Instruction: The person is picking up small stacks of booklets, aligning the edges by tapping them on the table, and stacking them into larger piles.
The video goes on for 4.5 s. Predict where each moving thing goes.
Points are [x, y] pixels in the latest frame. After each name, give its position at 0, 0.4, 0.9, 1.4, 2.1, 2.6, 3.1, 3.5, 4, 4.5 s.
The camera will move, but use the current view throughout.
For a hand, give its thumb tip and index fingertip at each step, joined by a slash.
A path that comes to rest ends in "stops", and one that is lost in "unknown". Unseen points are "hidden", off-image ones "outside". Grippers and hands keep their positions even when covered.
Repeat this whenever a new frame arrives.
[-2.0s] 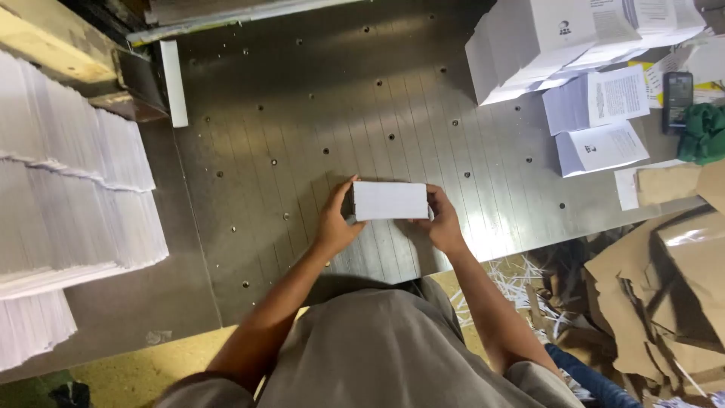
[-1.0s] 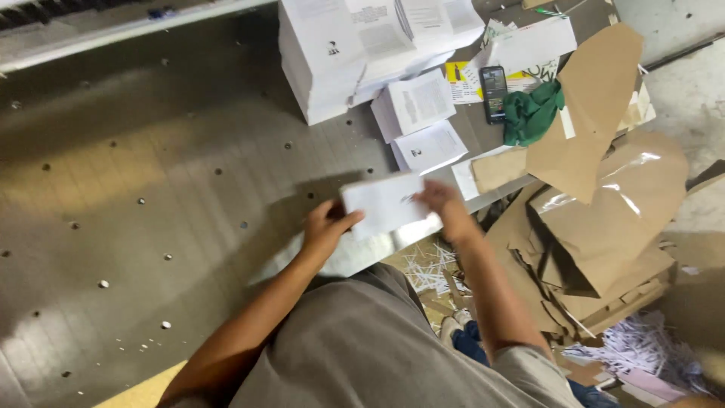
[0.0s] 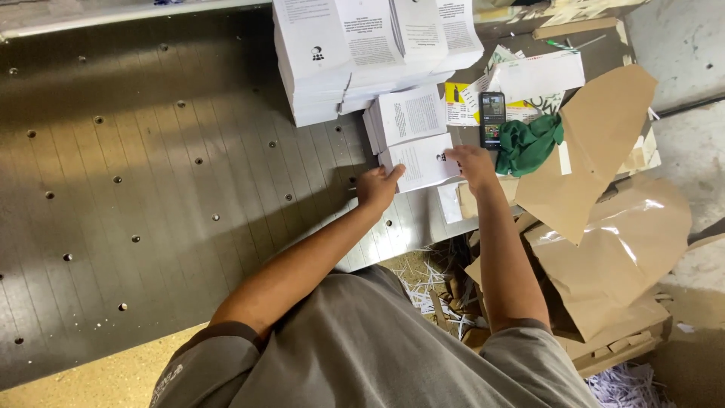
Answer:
left hand: [401, 169]/[388, 172] [406, 143]/[374, 157] [239, 227]/[250, 219] [99, 392]/[92, 406] outside outside outside outside outside outside
right hand: [442, 151]/[447, 151] [456, 121]/[427, 135] [427, 192]/[424, 198] [1, 315]/[32, 312] outside outside outside outside outside outside

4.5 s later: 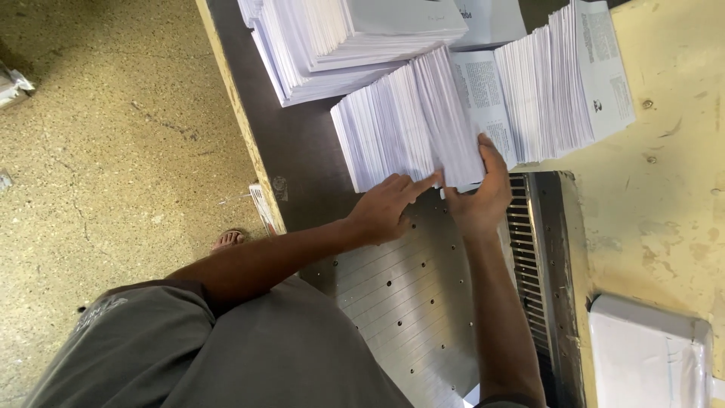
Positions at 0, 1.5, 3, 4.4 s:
small stack of white booklets: [464, 116] [468, 113] [476, 119] [548, 140]
left hand: [401, 213]/[435, 173] [456, 188]/[446, 169] [436, 187]/[424, 133] [434, 175]/[431, 158]
right hand: [446, 165]/[485, 144] [459, 163]/[502, 139] [487, 172]/[523, 139] [539, 198]/[582, 206]

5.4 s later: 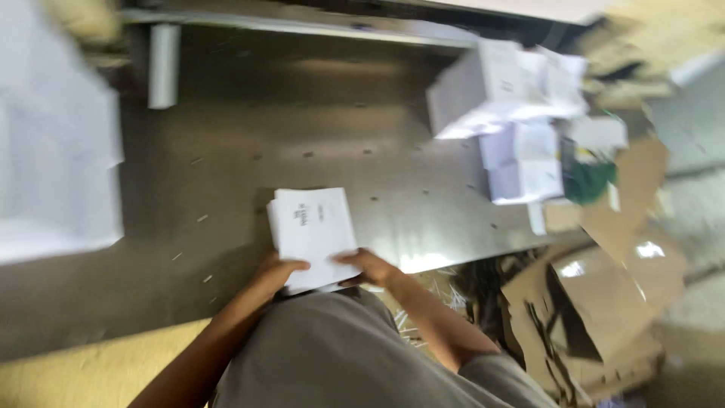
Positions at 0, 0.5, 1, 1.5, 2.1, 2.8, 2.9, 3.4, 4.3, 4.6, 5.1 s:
small stack of white booklets: [314, 236] [359, 191] [365, 195] [383, 187] [365, 206] [380, 215] [371, 205] [388, 229] [392, 237] [373, 193] [393, 230]
left hand: [317, 264]/[301, 261] [358, 212]/[339, 192] [366, 212]/[330, 174] [376, 220]/[343, 168] [360, 213]/[357, 183] [368, 231]/[343, 180] [363, 222]/[357, 194] [369, 250]/[354, 195] [369, 255]/[352, 198] [364, 207]/[351, 163] [372, 255]/[359, 201]
right hand: [333, 261]/[334, 256] [369, 219]/[375, 225] [373, 210]/[396, 165] [393, 219]/[411, 177] [368, 203]/[374, 179] [383, 227]/[401, 190] [373, 207]/[384, 184] [393, 248]/[413, 199] [405, 256]/[415, 199] [381, 188]/[387, 174] [399, 248]/[412, 197]

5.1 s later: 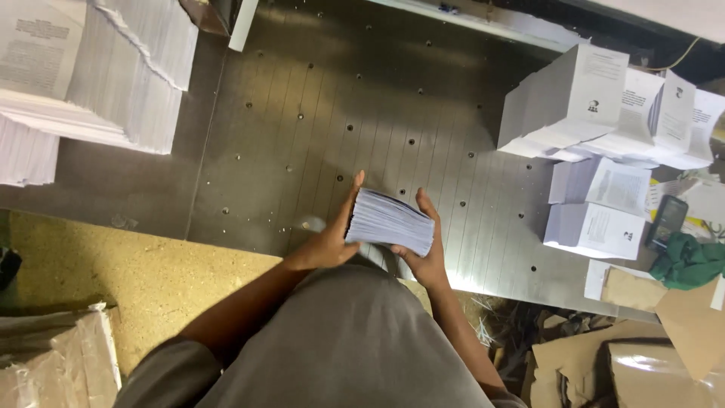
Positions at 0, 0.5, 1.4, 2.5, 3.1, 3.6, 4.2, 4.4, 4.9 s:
small stack of white booklets: [390, 223] [400, 223] [392, 214] [367, 204] [345, 184] [346, 182] [344, 183] [337, 188] [350, 152]
left hand: [361, 241]/[360, 180] [369, 240]/[366, 179] [353, 227]/[346, 194] [336, 202]/[324, 195] [320, 189]/[318, 168] [326, 191]/[325, 160] [325, 183]/[324, 156] [320, 185]/[321, 148] [320, 180]/[320, 165]
right hand: [390, 244]/[424, 198] [395, 240]/[425, 209] [394, 229]/[376, 209] [346, 205]/[338, 191] [345, 194]/[364, 177] [360, 199]/[358, 169] [374, 191]/[361, 168] [370, 198]/[358, 177] [345, 149]/[368, 147]

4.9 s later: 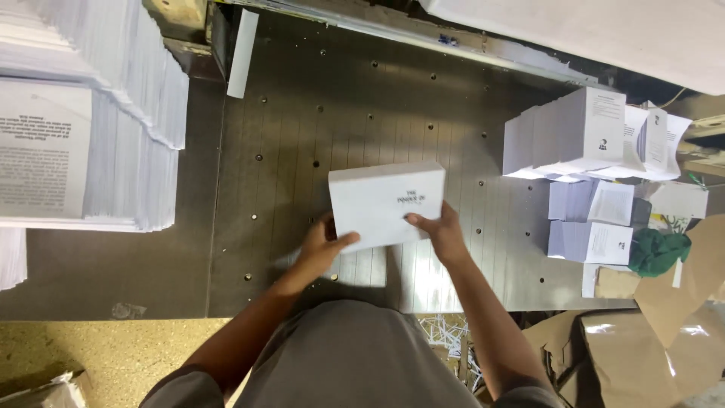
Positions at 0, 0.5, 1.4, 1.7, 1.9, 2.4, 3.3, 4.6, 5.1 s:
small stack of white booklets: [387, 205] [390, 86] [385, 59] [386, 59] [386, 59] [393, 51] [381, 206] [392, 230] [411, 233]
left hand: [358, 237]/[345, 213] [363, 99]/[344, 104] [363, 50]/[345, 60] [366, 52]/[349, 62] [367, 54]/[355, 69] [377, 57]/[356, 74] [382, 193]/[361, 192] [374, 246]/[341, 177] [390, 264]/[381, 198]
right hand: [393, 211]/[408, 200] [402, 112]/[410, 114] [415, 61]/[426, 56] [419, 68]/[421, 67] [409, 90]/[423, 69] [430, 54]/[437, 59] [388, 209]/[389, 200] [386, 241]/[413, 194] [402, 265]/[432, 216]

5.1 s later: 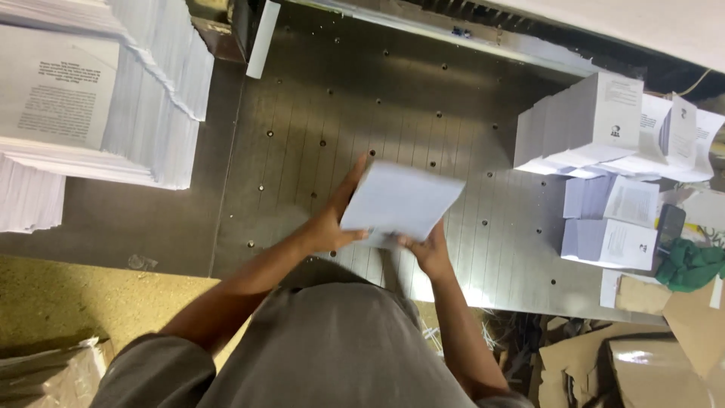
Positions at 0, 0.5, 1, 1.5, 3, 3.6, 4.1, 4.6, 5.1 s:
small stack of white booklets: [399, 203] [385, 210] [394, 219] [401, 222] [394, 242] [393, 240] [384, 219] [379, 226] [380, 224]
left hand: [373, 228]/[365, 157] [378, 206]/[368, 166] [364, 232]/[360, 177] [357, 242]/[364, 180] [347, 244]/[350, 217] [362, 241]/[351, 230] [369, 227]/[359, 199] [367, 236]/[361, 213] [366, 225]/[360, 212]
right hand: [391, 239]/[426, 193] [388, 213]/[392, 197] [387, 230]/[426, 190] [391, 251]/[429, 210] [390, 254]/[383, 231] [370, 237]/[367, 225] [384, 235]/[409, 210] [374, 241]/[373, 209] [385, 235]/[379, 215]

